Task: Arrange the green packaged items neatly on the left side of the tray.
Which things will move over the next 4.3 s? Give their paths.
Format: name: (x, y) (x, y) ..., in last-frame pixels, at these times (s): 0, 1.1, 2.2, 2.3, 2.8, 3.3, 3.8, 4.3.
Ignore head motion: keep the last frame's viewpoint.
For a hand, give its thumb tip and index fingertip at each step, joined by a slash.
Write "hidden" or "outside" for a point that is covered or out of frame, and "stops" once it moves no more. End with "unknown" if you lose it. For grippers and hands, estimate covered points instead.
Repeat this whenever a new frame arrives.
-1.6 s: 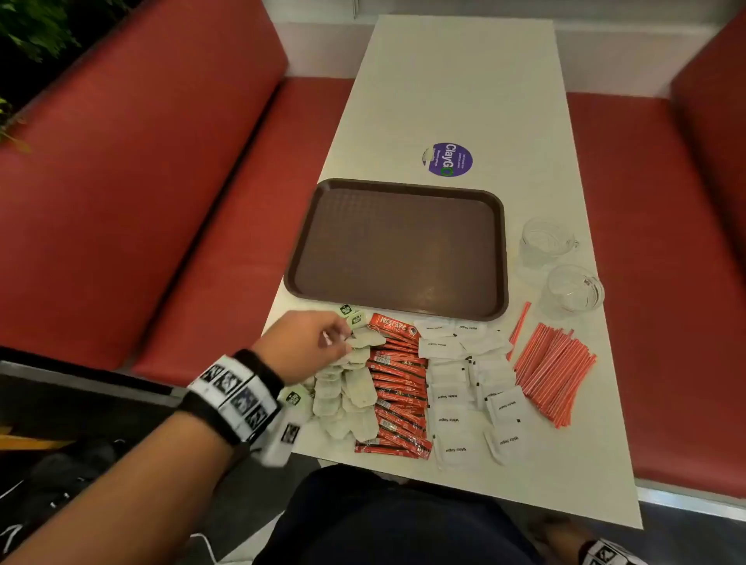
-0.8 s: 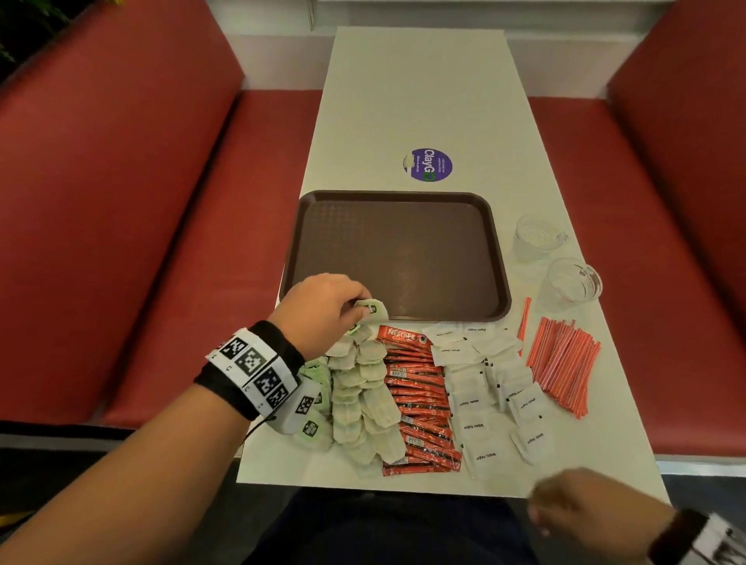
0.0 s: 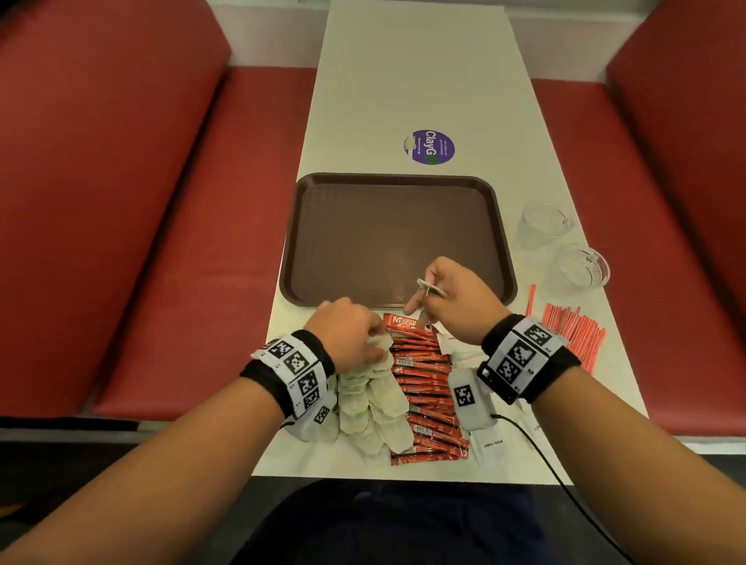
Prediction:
green-tagged tea bag: (431, 287) (407, 252) (414, 278) (412, 270) (397, 238) (404, 245) (412, 238) (403, 236)
green-tagged tea bag: hidden (337, 208) (315, 198) (316, 197) (321, 187) stops
green-tagged tea bag: hidden (388, 248) (395, 280) (394, 272) (378, 233) (319, 197) (318, 208) (322, 210)
left hand: (389, 349)/(384, 332) (331, 211)/(330, 206) (312, 212)/(309, 205) (315, 210)/(311, 202) (372, 228)/(375, 227) (314, 183)/(317, 185) (322, 186)/(315, 190) (323, 191)/(310, 196)
right hand: (426, 295)/(427, 291) (380, 257)/(390, 265) (389, 292)/(391, 293) (386, 282)/(388, 284) (369, 248)/(381, 253) (385, 253)/(387, 246) (402, 250)/(408, 246) (398, 249)/(400, 250)

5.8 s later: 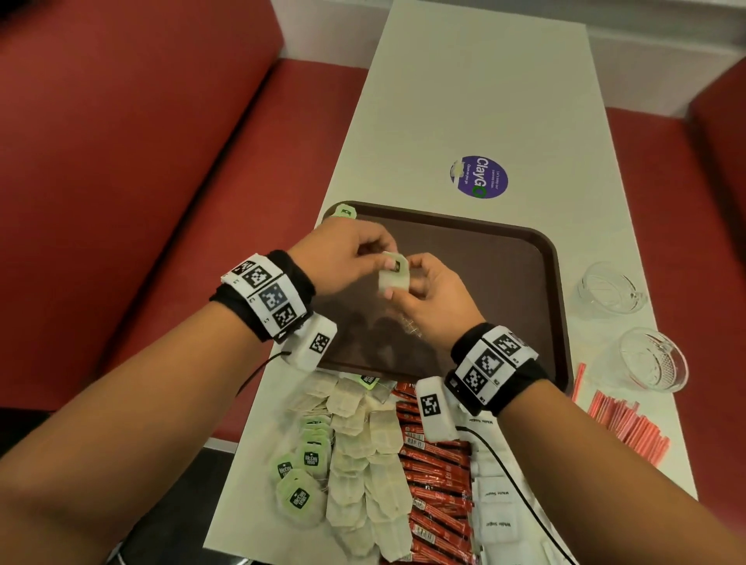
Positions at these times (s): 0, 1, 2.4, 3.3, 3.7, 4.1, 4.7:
green-tagged tea bag: (394, 273) (343, 235) (333, 239) (333, 239) hidden hidden hidden
green-tagged tea bag: hidden hidden (351, 375) (359, 298) (333, 241) (336, 243) (336, 252)
green-tagged tea bag: (372, 383) (370, 387) (382, 366) (391, 303) (408, 288) (414, 289) (397, 284)
left hand: (390, 260)/(394, 256) (354, 234)/(336, 221) (349, 361)/(355, 361) (353, 299)/(356, 292) (333, 242)/(323, 227) (336, 232)/(322, 228) (378, 215)/(365, 226)
right hand: (385, 290)/(395, 271) (380, 396)/(380, 403) (396, 379)/(395, 363) (361, 305)/(368, 303) (399, 299)/(397, 300) (407, 299)/(408, 303) (389, 286)/(393, 286)

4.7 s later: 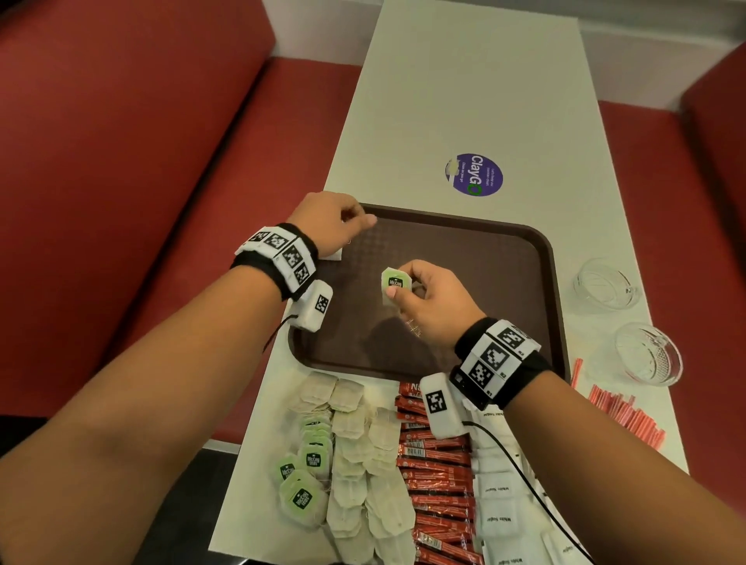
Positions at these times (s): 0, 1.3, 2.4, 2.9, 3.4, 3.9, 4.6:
green-tagged tea bag: (395, 285) (330, 254) (321, 266) (321, 266) hidden hidden hidden
green-tagged tea bag: hidden (341, 398) (367, 368) (371, 368) (383, 332) (385, 326) (385, 317)
green-tagged tea bag: hidden hidden (320, 391) (345, 350) (327, 269) (330, 259) hidden
left hand: (374, 217)/(361, 227) (340, 235)/(325, 229) (312, 407)/(319, 387) (338, 337)/(343, 340) (320, 272)/(316, 270) (323, 259)/(312, 243) (368, 239)/(351, 243)
right hand: (387, 287)/(391, 287) (348, 406)/(341, 394) (355, 358)/(370, 349) (348, 359)/(365, 363) (376, 326)/(383, 314) (381, 324)/(387, 326) (380, 310)/(388, 298)

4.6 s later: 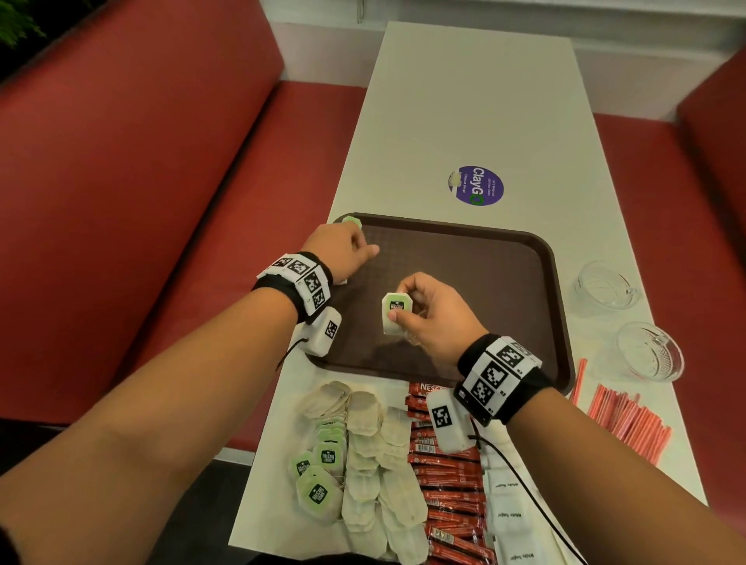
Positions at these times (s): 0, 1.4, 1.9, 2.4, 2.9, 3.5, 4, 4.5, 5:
green-tagged tea bag: (396, 312) (339, 277) (337, 284) (337, 284) (337, 284) hidden hidden hidden hidden
green-tagged tea bag: hidden (355, 407) (367, 372) (382, 344) (395, 347) (392, 329) (398, 329) (390, 324) (373, 315)
green-tagged tea bag: hidden hidden hidden (362, 399) (369, 346) (334, 292) (339, 290) hidden hidden
left hand: (377, 246)/(361, 251) (348, 258)/(332, 253) (363, 257)/(349, 257) (362, 410)/(364, 385) (370, 339)/(370, 338) (336, 282)/(334, 274) (354, 272)/(331, 256) (385, 278)/(373, 279) (367, 309)/(365, 306)
right hand: (390, 312)/(397, 300) (363, 403)/(358, 400) (370, 374)/(372, 375) (387, 351)/(400, 352) (376, 359)/(380, 356) (388, 335)/(390, 331) (393, 336)/(397, 334) (386, 316)/(390, 316) (365, 335)/(381, 298)

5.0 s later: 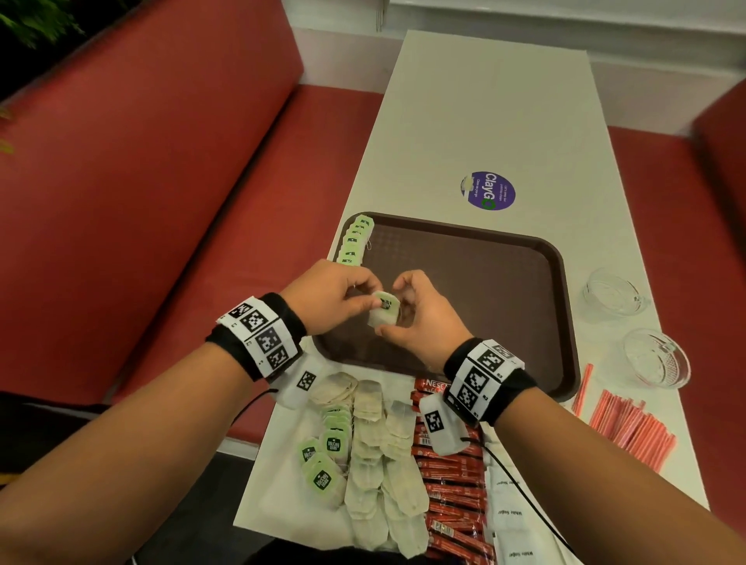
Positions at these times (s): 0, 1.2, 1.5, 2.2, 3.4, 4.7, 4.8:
green-tagged tea bag: (384, 309) (346, 289) (345, 288) (343, 284) hidden hidden hidden
green-tagged tea bag: hidden (374, 384) (380, 356) (367, 328) (344, 293) hidden hidden
green-tagged tea bag: hidden hidden hidden (413, 327) (409, 303) (342, 289) (339, 304)
left hand: (378, 302)/(377, 300) (361, 280)/(343, 274) (383, 297)/(372, 301) (357, 322)/(357, 324) (347, 301)/(341, 285) (342, 273)/(342, 276) (341, 288)/(342, 292)
right hand: (375, 328)/(392, 293) (370, 385)/(366, 380) (380, 356)/(383, 352) (382, 332)/(386, 319) (397, 303)/(399, 310) (391, 376)/(389, 369) (404, 398)/(397, 389)

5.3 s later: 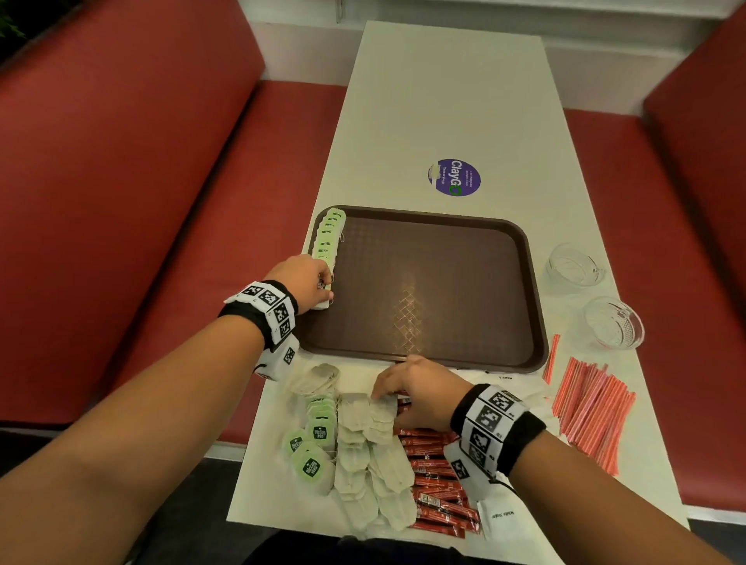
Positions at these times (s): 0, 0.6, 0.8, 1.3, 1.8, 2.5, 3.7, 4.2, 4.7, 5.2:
green-tagged tea bag: hidden (376, 389) (384, 374) (353, 329) (351, 321) (316, 299) (316, 306) hidden hidden hidden
green-tagged tea bag: hidden hidden hidden (402, 341) (377, 318) (388, 308) (344, 289) (315, 307) (315, 308) hidden
green-tagged tea bag: hidden hidden (353, 363) (354, 367) (354, 367) (354, 367) (354, 367) (354, 368) (355, 366) (350, 334)
left hand: (331, 292)/(327, 284) (365, 350)/(361, 347) (380, 383)/(374, 367) (354, 334)/(355, 331) (349, 320)/(355, 320) (319, 293)/(315, 280) (339, 283)/(337, 281) (316, 298)/(311, 286) (319, 324)/(318, 303) (349, 330)/(347, 328)
right hand: (390, 422)/(370, 401) (383, 389)/(383, 396) (386, 378)/(400, 387) (388, 352)/(398, 350) (356, 331)/(365, 334) (385, 318)/(384, 317) (356, 329)/(365, 312) (358, 354)/(358, 353) (358, 354)/(359, 352) (353, 337)/(361, 319)

